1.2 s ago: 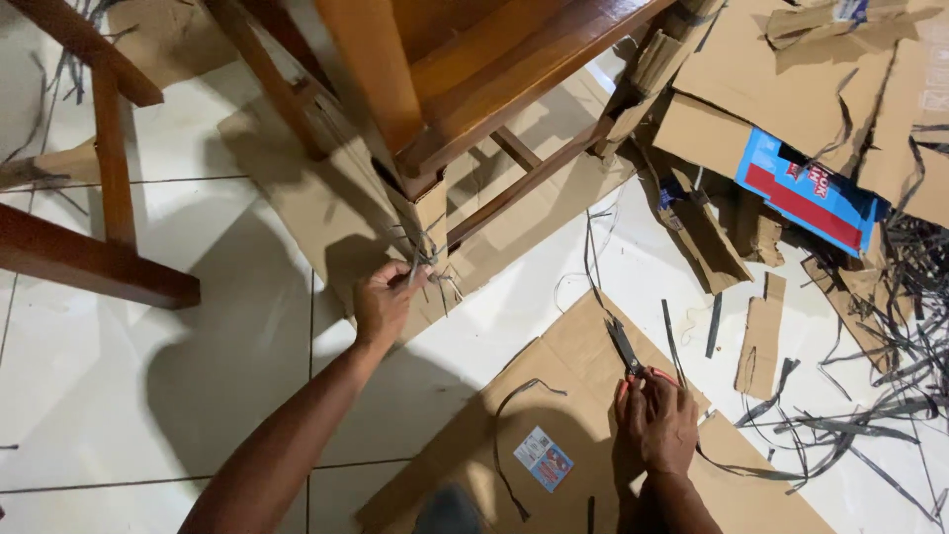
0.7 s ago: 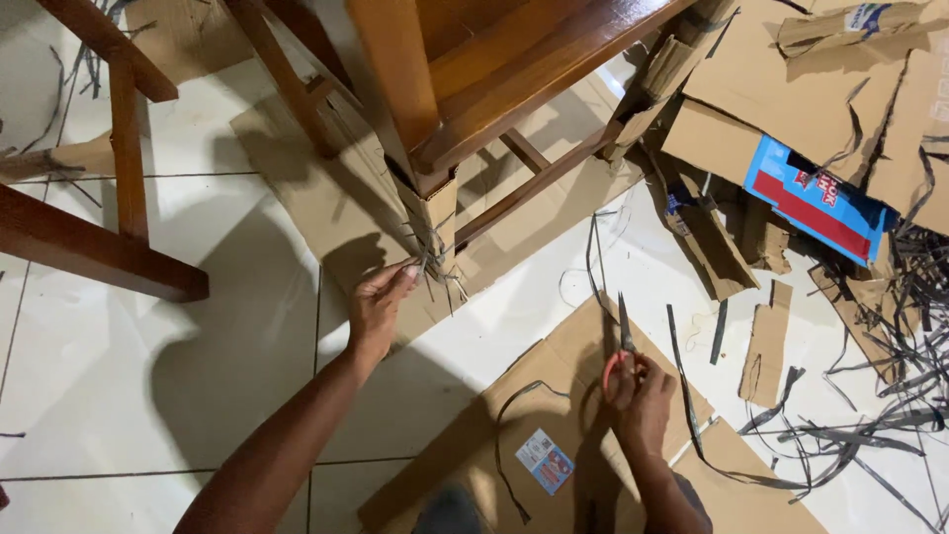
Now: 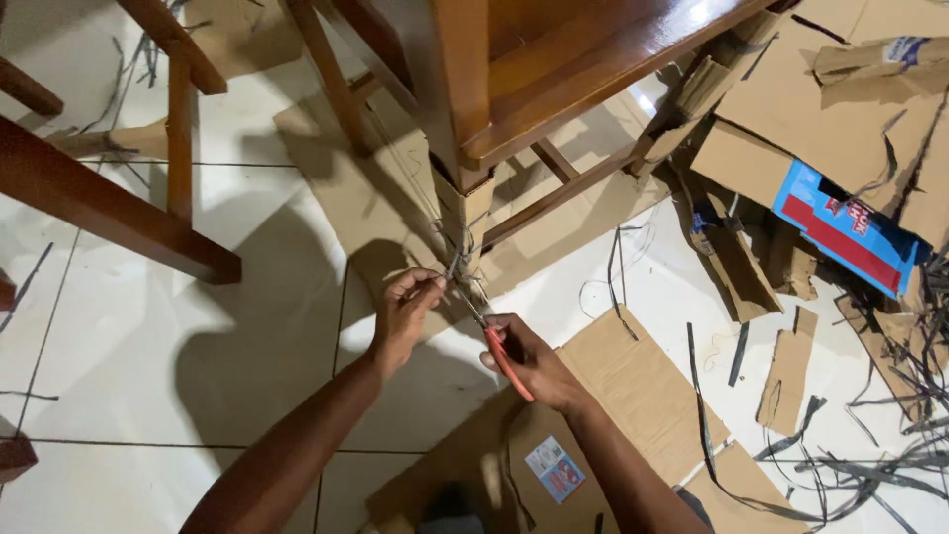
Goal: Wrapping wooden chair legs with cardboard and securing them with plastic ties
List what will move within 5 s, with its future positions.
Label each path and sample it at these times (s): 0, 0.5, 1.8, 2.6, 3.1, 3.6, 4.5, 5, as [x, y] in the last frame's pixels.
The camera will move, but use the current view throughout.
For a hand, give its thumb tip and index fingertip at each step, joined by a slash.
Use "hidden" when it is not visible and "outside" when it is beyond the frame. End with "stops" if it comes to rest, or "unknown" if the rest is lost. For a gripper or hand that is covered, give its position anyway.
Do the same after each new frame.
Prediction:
red-handled scissors: [491, 334] [498, 334] [518, 307] [511, 289] [509, 285] [507, 282] [541, 318] [537, 354]
short black plastic tie offcut: [433, 280] [424, 286] [444, 261] [448, 262] [446, 260] [441, 256] [411, 366] [391, 436]
left hand: [443, 281]/[442, 281] [434, 287]/[432, 284] [460, 260]/[456, 256] [462, 259]/[464, 257] [459, 258]/[461, 259] [459, 257]/[461, 257] [392, 234]/[391, 228] [409, 344]/[422, 335]
right hand: [489, 358]/[484, 325] [494, 352]/[490, 325] [518, 336]/[508, 297] [508, 315]/[499, 276] [508, 309]/[498, 273] [507, 309]/[499, 270] [537, 341]/[530, 310] [547, 364]/[539, 344]

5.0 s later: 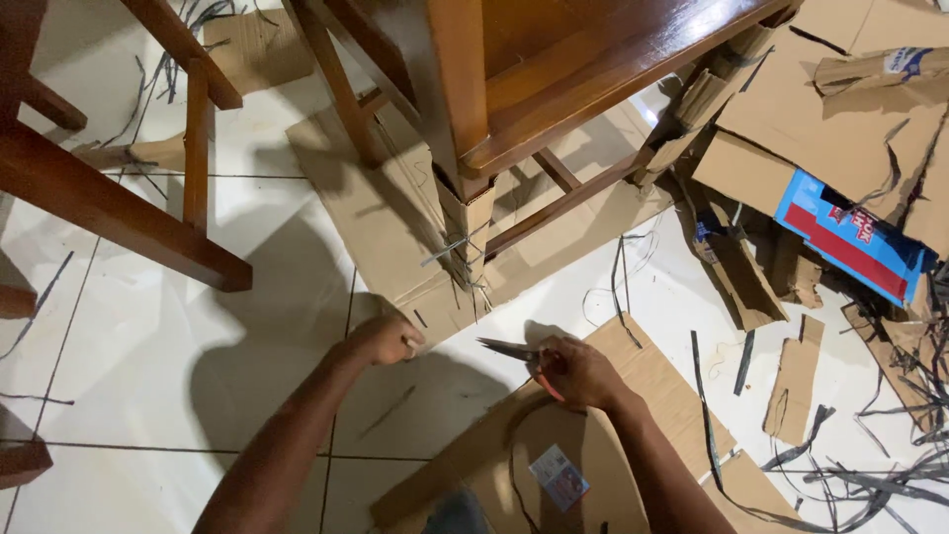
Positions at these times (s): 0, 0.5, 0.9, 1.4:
red-handled scissors: [537, 357] [560, 345] [564, 356] [574, 373]
left hand: [412, 348]/[425, 339] [482, 273]/[456, 237] [488, 251]/[463, 243] [494, 261]/[469, 229]
right hand: [547, 368]/[539, 348] [556, 369]/[567, 344] [569, 379]/[574, 369] [644, 346]/[657, 333]

